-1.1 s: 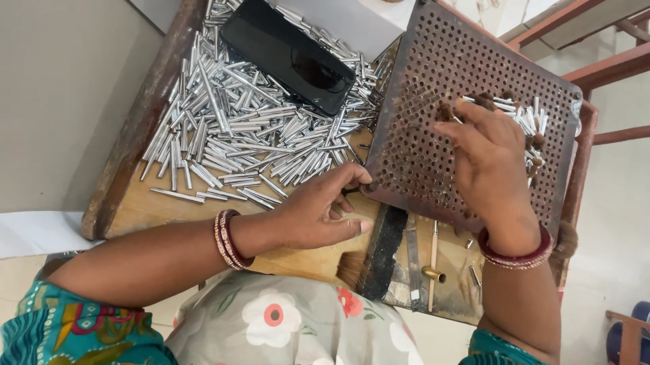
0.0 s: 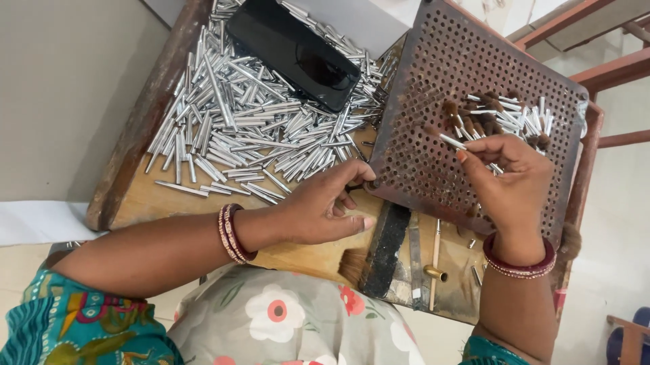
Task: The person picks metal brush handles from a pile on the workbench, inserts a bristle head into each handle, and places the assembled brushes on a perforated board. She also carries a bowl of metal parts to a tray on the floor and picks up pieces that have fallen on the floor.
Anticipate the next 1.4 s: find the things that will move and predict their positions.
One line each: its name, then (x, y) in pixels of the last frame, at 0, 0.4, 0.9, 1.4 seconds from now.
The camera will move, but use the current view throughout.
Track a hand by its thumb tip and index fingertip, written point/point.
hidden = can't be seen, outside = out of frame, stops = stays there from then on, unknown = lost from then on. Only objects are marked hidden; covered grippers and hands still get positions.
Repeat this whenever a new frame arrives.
small silver brush with brown bristles: (452, 141) (443, 140) (433, 146) hidden
right hand: (464, 153)/(470, 146) (461, 145)/(463, 140) (447, 145)/(452, 143) (427, 133)/(443, 134)

